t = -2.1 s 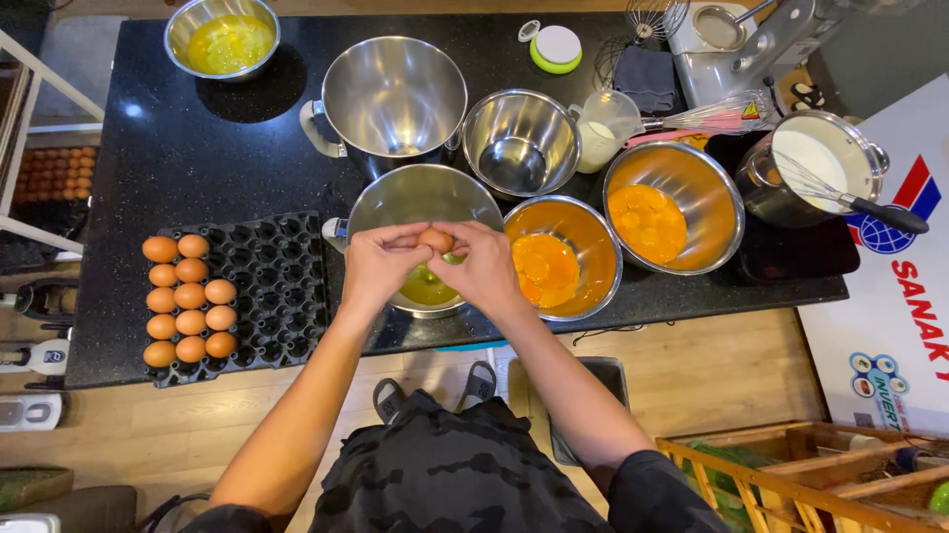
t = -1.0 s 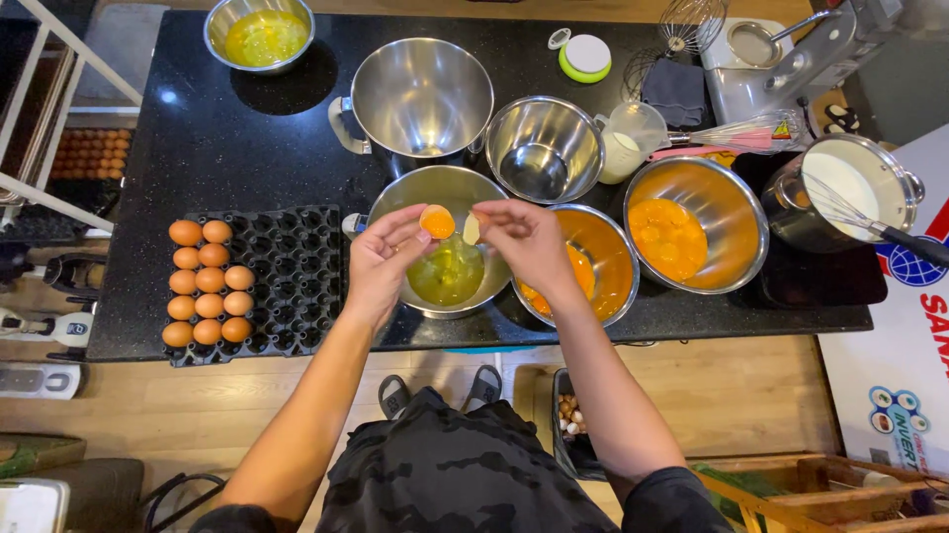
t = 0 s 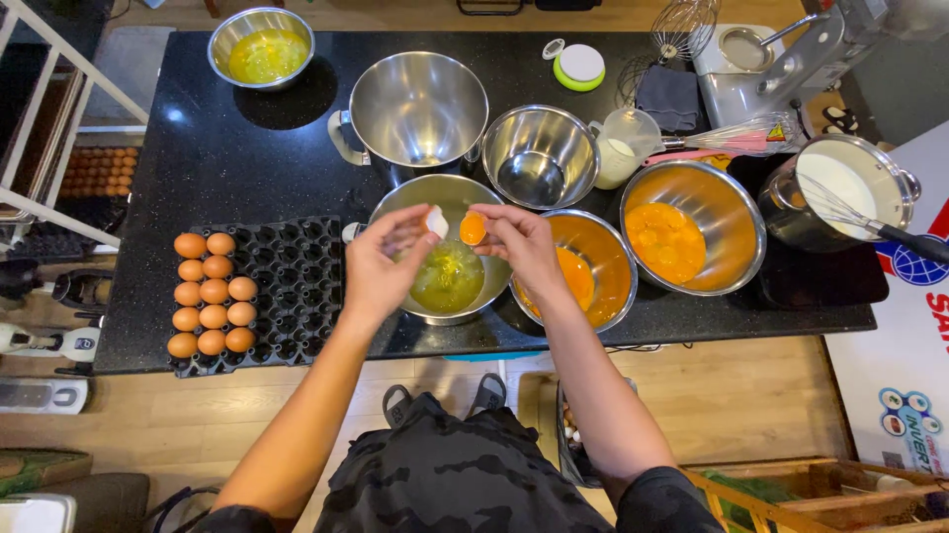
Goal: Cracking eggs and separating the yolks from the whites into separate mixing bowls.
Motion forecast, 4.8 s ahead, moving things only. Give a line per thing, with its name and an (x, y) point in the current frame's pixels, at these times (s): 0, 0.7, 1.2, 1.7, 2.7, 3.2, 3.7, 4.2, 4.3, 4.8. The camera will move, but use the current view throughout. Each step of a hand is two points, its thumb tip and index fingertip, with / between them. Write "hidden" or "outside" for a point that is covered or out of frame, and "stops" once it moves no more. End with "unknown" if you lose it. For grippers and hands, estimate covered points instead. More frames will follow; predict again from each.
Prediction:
brown egg: (464, 227) (438, 227) (456, 231) (495, 225) (591, 280) hidden hidden hidden hidden hidden
brown egg: (242, 287) (242, 287) (242, 287) (242, 287) (242, 287) (208, 290) (231, 262) (484, 239) (494, 233) (469, 233)
left hand: (432, 238)/(423, 207) (427, 242)/(419, 213) (440, 243)/(434, 209) (436, 249)/(433, 223) (601, 297)/(611, 260) (254, 277)/(228, 270) (264, 260)/(231, 256) (491, 261)/(443, 221) (478, 250)/(439, 219) (463, 250)/(463, 220)
right hand: (491, 220)/(474, 209) (479, 221)/(479, 207) (478, 224)/(468, 216) (519, 211)/(501, 209) (609, 282)/(601, 272) (698, 391)/(702, 384) (544, 258)/(542, 240) (492, 259)/(480, 222) (500, 250)/(498, 209) (469, 240)/(473, 219)

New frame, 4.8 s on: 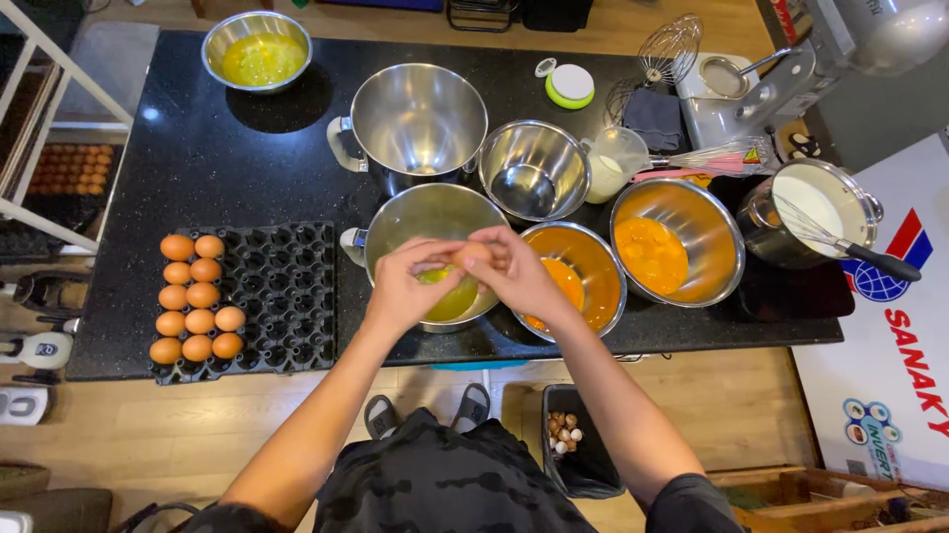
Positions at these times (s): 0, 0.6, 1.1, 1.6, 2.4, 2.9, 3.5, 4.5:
brown egg: (473, 256) (452, 256) (444, 245) (436, 235) (461, 239) (445, 235) (436, 236) (450, 232)
left hand: (464, 272)/(464, 243) (443, 267)/(439, 245) (426, 252)/(428, 237) (417, 243)/(416, 225) (412, 222)/(397, 194) (432, 253)/(424, 231) (421, 249)/(412, 225) (432, 249)/(423, 226)
right hand: (469, 261)/(472, 241) (445, 268)/(449, 239) (465, 249)/(464, 222) (475, 239)/(471, 220) (478, 241)/(469, 223) (465, 233)/(463, 213) (471, 245)/(467, 221) (466, 238)/(467, 212)

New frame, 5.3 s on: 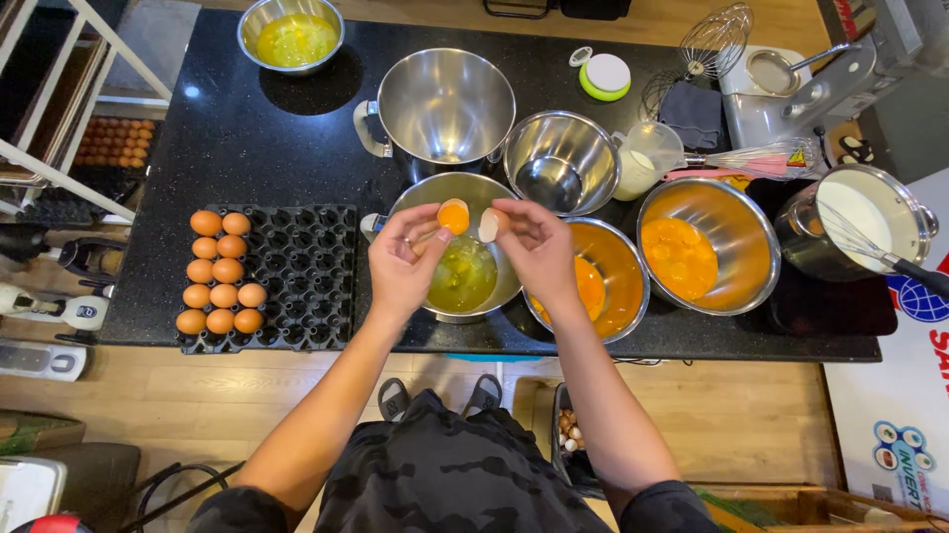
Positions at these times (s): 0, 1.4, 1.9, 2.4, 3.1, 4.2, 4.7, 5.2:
brown egg: (464, 219) (471, 224) (488, 213) (563, 234) (597, 278) hidden hidden hidden
brown egg: (251, 295) (251, 295) (251, 295) (251, 295) (251, 295) (231, 291) (474, 256) (506, 236)
left hand: (446, 234)/(437, 207) (455, 237)/(446, 214) (445, 234)/(439, 217) (445, 233)/(439, 213) (599, 270)/(594, 263) (257, 290)/(216, 282) (492, 273)/(460, 229) (476, 256)/(458, 228)
right hand: (496, 232)/(497, 204) (491, 230)/(485, 205) (513, 203)/(493, 192) (586, 230)/(566, 217) (602, 273)/(593, 253) (601, 273)/(601, 253) (481, 277)/(475, 236) (511, 254)/(509, 220)

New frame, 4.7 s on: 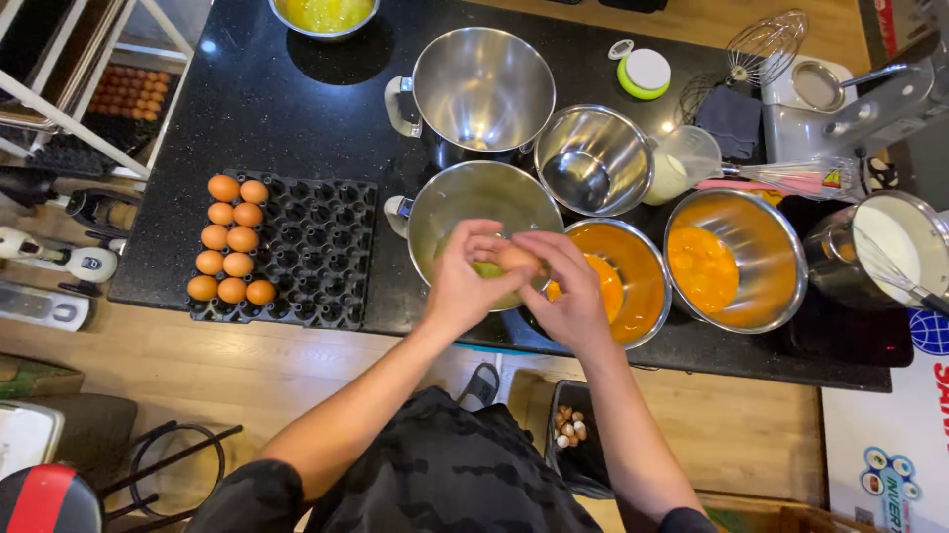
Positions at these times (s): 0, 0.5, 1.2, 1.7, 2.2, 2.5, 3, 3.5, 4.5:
brown egg: (516, 259) (550, 242) (544, 238) (544, 237) (554, 241) (550, 233) (623, 225) (643, 204) (453, 198)
left hand: (528, 276)/(498, 227) (513, 257)/(496, 226) (502, 245)/(491, 224) (501, 243)/(498, 222) (536, 264)/(531, 223) (529, 254)/(520, 220) (589, 231)/(595, 224) (611, 204)/(615, 207) (404, 196)/(426, 192)
right hand: (518, 280)/(518, 239) (550, 259)/(554, 224) (537, 252)/(550, 218) (527, 248)/(543, 221) (538, 253)/(549, 229) (667, 308)/(683, 314) (628, 334)/(616, 358) (640, 351)/(629, 375) (632, 340)/(621, 360)

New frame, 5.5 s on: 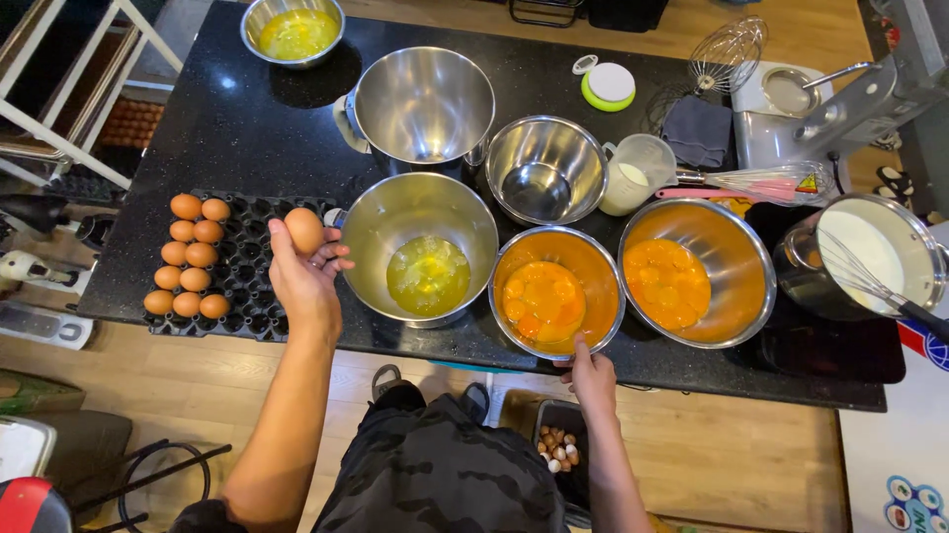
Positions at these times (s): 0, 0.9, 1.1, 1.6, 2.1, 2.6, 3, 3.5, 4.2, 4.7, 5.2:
brown egg: (302, 230) (333, 233) (339, 231) (345, 229) (344, 223) (353, 223) (354, 228) (365, 226) (375, 220) (373, 224) (435, 223)
small steel bowl of yolks: (556, 293) (558, 286) (556, 286) (555, 292) (574, 247) (550, 66) (529, 18) (523, 70) (529, 91) stops
small empty steel bowl: (546, 172) (546, 172) (546, 172) (546, 172) (546, 172) (546, 172) (546, 172) (546, 172) (546, 172) (551, 217) (529, 219)
left hand: (267, 226)/(318, 225) (303, 223)/(346, 226) (311, 222)/(351, 225) (318, 220)/(355, 223) (322, 215)/(351, 219) (334, 219)/(359, 228) (337, 223)/(358, 229) (352, 220)/(368, 225) (362, 213)/(376, 219) (359, 218)/(375, 222) (437, 223)/(430, 215)
right hand: (580, 336)/(567, 363) (580, 333)/(561, 371) (579, 331)/(560, 369) (571, 342)/(555, 364) (604, 307)/(588, 328) (599, 137)/(590, 159) (557, 80)/(544, 99) (549, 118)/(538, 137) (568, 145)/(584, 161) (529, 257)/(544, 255) (477, 261)/(497, 224)

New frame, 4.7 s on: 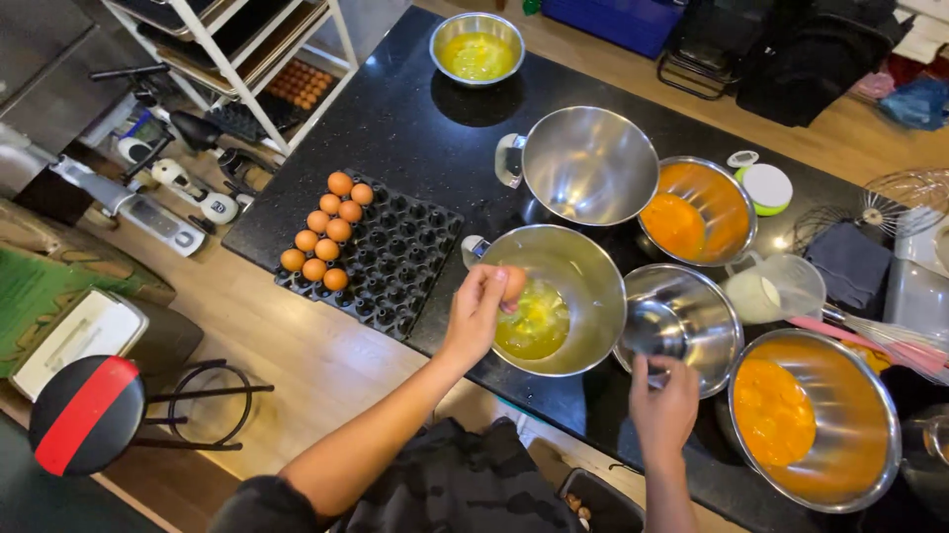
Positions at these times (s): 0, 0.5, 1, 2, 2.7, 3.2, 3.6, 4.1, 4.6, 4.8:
brown egg: (509, 283) (575, 310) (640, 339) (590, 307) (571, 301) (578, 291) (583, 286) (578, 282) (578, 290) (583, 294)
small empty steel bowl: (678, 330) (682, 347) (692, 353) stops
left hand: (500, 274)/(510, 280) (581, 314)/(569, 297) (593, 340)/(593, 299) (578, 319)/(582, 289) (564, 307)/(565, 285) (562, 293)/(568, 274) (557, 286)/(568, 270) (555, 286)/(565, 266) (557, 292)/(563, 266) (565, 299)/(569, 271)
right hand: (639, 360)/(655, 364) (611, 369)/(648, 342) (625, 358)/(648, 324) (590, 322)/(597, 302) (563, 312)/(583, 284) (595, 307)/(601, 280) (602, 307)/(612, 275) (629, 296)/(624, 280) (614, 307)/(605, 292) (611, 302)/(597, 289)

